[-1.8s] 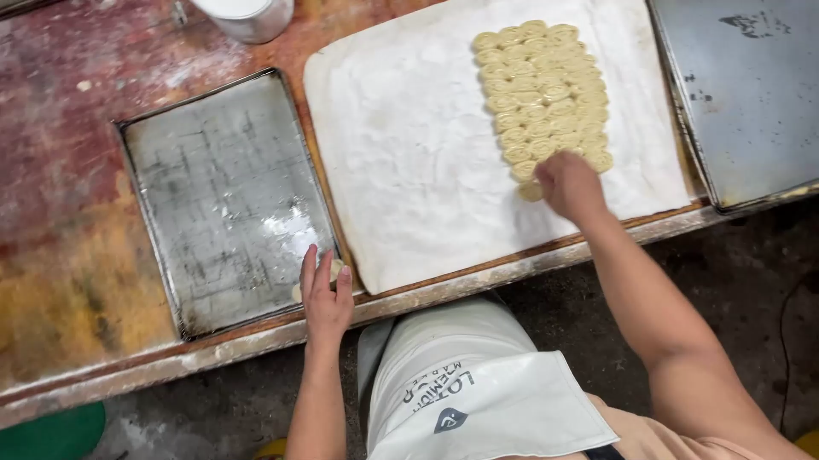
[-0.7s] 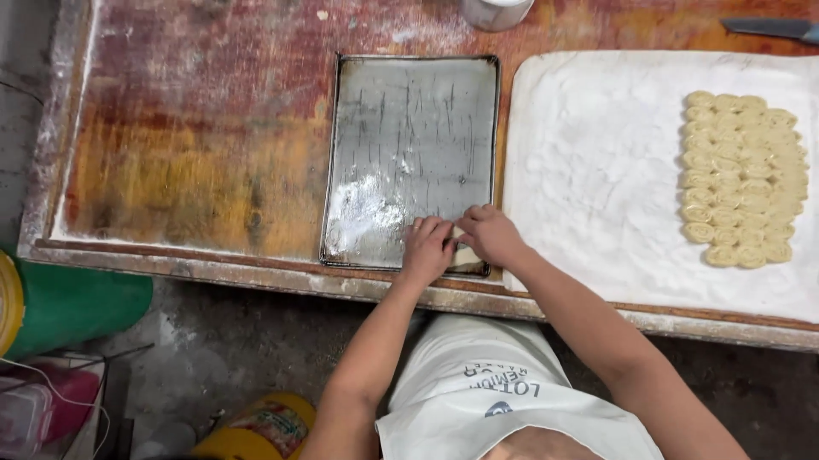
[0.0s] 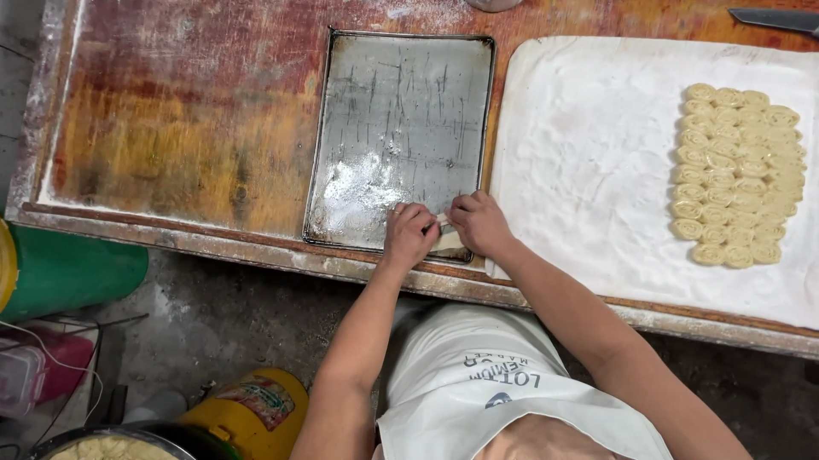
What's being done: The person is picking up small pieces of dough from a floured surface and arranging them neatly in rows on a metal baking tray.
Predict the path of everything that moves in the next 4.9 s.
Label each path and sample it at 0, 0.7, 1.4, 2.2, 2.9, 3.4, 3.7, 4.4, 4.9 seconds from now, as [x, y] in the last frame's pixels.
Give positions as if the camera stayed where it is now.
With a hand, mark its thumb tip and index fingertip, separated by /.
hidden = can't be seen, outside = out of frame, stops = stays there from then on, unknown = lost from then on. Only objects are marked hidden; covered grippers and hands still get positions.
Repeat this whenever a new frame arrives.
dough piece: hidden hidden [640, 226] [443, 200] stops
dough piece: hidden hidden hidden hidden hidden [598, 194] [447, 169] [446, 180] [446, 178]
left hand: [435, 225]/[433, 223] [453, 249]/[435, 216] [446, 205]/[442, 191] [437, 204]/[433, 202] [463, 223]/[442, 195] [385, 180]/[378, 169] [426, 182]/[422, 171] [462, 203]/[444, 173] [451, 189]/[432, 156]
right hand: [450, 219]/[453, 220] [449, 253]/[451, 214] [636, 227]/[638, 225] [452, 203]/[455, 201] [473, 231]/[474, 189] [594, 196]/[594, 190] [472, 172]/[472, 173] [446, 210]/[446, 172] [647, 191]/[658, 182]

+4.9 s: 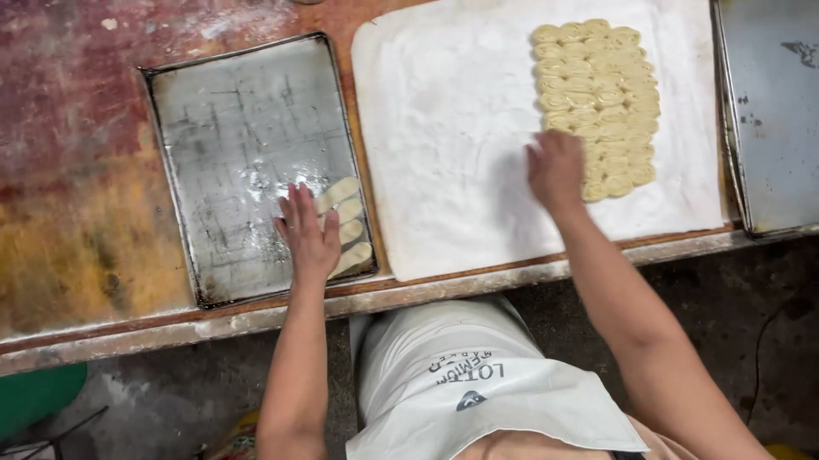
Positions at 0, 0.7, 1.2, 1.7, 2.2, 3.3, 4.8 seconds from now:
dough piece: [543, 142] [314, 177] [311, 178] [321, 175] stops
dough piece: hidden hidden hidden hidden [530, 124] [309, 158] [312, 150]
left hand: [333, 210]/[303, 183] [307, 192]/[297, 181] [310, 188]/[295, 161] [333, 199]/[311, 175] [298, 208]/[287, 199] [319, 172]/[299, 145] [306, 149]/[289, 123]
right hand: [529, 148]/[535, 137] [346, 166]/[344, 162] [317, 201]/[310, 166] [372, 191]/[356, 151] [523, 133]/[526, 131] [319, 185]/[300, 147] [318, 128]/[315, 110]

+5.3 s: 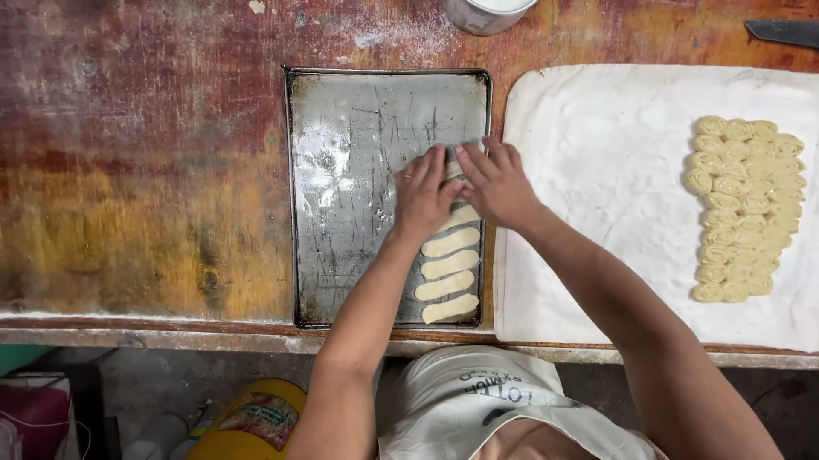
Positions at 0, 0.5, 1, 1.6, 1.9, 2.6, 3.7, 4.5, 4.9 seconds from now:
dough piece: [700, 181] [700, 181] [679, 177] [449, 146] [451, 141] [455, 145] [446, 139] stops
dough piece: hidden hidden hidden [703, 158] [703, 158] [703, 158] [703, 158] [442, 121] [446, 112]
left hand: [458, 181]/[443, 146] [475, 200]/[450, 164] [492, 213]/[476, 186] [444, 163]/[433, 139] [444, 150]/[441, 143] [472, 173]/[446, 138] [431, 137]/[420, 116] [464, 145]/[435, 107] [456, 137]/[433, 102]
right hand: [459, 190]/[456, 158] [465, 204]/[465, 161] [663, 184]/[672, 187] [481, 143]/[479, 129] [459, 138]/[463, 140] [463, 179]/[459, 136] [468, 111]/[468, 106] [447, 153]/[445, 113] [489, 149]/[493, 96]

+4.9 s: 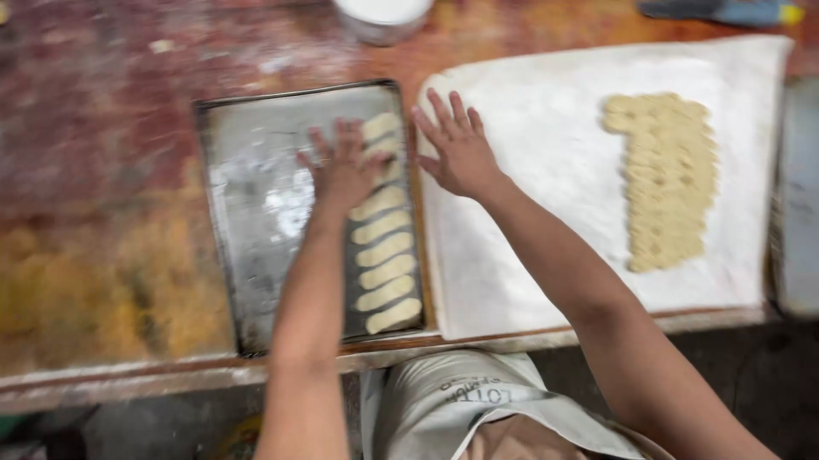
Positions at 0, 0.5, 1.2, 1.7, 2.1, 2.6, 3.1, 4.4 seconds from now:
dough piece: [617, 123] [579, 136] [369, 110] [363, 110] [366, 115] [363, 109] stops
dough piece: hidden [611, 114] [611, 114] [611, 114] [611, 114] [613, 118] [574, 105] [218, 123]
left hand: [383, 155]/[357, 124] [335, 188]/[322, 175] [372, 115]/[366, 106] [376, 120]/[359, 92] [374, 132]/[353, 107] [365, 195]/[345, 176] [308, 214]/[300, 202] [225, 136]/[204, 104]
right hand: [419, 162]/[413, 111] [575, 139]/[579, 141] [377, 110]/[376, 100] [375, 136]/[358, 99] [379, 143]/[369, 106] [592, 128]/[598, 121] [572, 101]/[570, 104] [234, 147]/[229, 109]

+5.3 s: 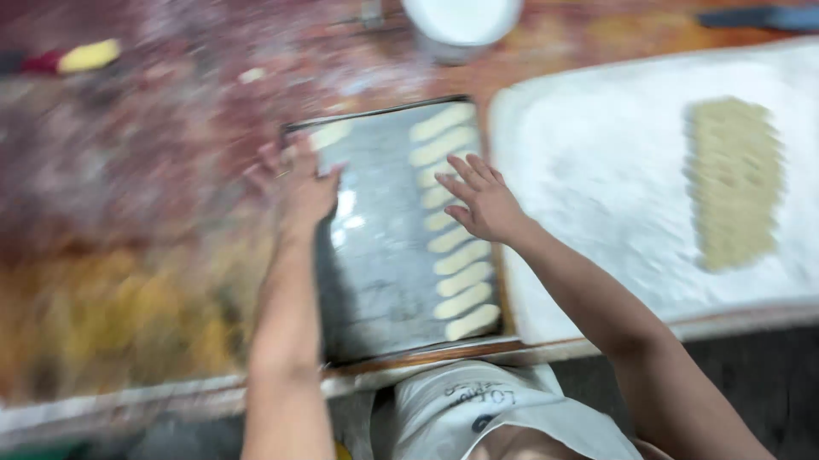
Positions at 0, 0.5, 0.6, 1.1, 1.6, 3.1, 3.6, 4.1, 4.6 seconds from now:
dough piece: hidden [707, 105] [697, 105] [626, 95] [309, 166] [319, 165] stops
dough piece: hidden hidden hidden hidden hidden hidden [698, 125] [678, 110] [345, 186]
left hand: [337, 172]/[304, 141] [649, 208]/[645, 179] [659, 200]/[653, 177] [522, 190]/[515, 177] [298, 195]/[285, 188] [335, 193]/[308, 165] [475, 192]/[467, 167] [580, 197]/[573, 178] [330, 235]/[324, 230]
right hand: [449, 210]/[441, 179] [690, 119]/[695, 110] [666, 122]/[673, 115] [626, 96]/[626, 91] [339, 152]/[343, 143] [336, 195]/[330, 154] [644, 141]/[644, 141] [665, 118]/[671, 118] [347, 178]/[350, 177]

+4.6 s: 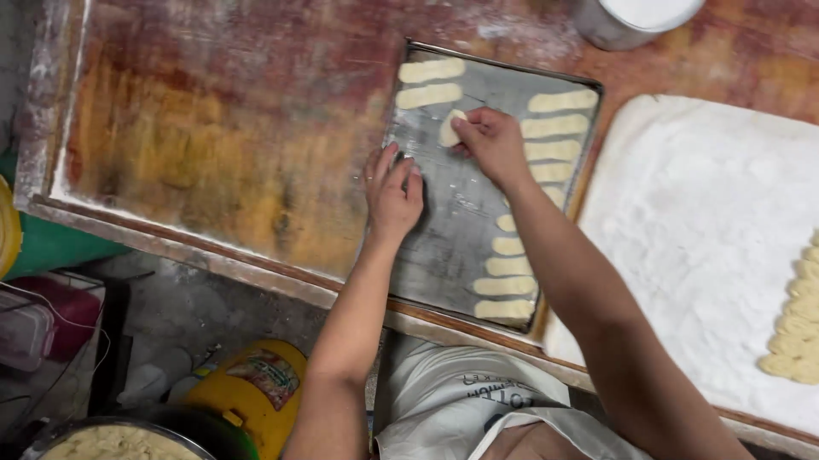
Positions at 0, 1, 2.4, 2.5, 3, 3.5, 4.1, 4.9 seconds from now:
dough piece: [452, 128] [419, 121] stops
dough piece: hidden hidden outside outside outside [426, 152] [417, 147] [417, 145]
left hand: [414, 170]/[412, 163] [427, 139]/[417, 99] [684, 245]/[690, 214] [713, 245]/[716, 221] [677, 226]/[676, 207] [392, 175]/[387, 168] [411, 149]/[409, 145] [424, 176]/[408, 138]
right hand: [456, 122]/[458, 122] [417, 145]/[423, 108] [789, 228]/[791, 225] outside outside [438, 146]/[441, 144] [429, 146]/[434, 147] [418, 179]/[428, 140]

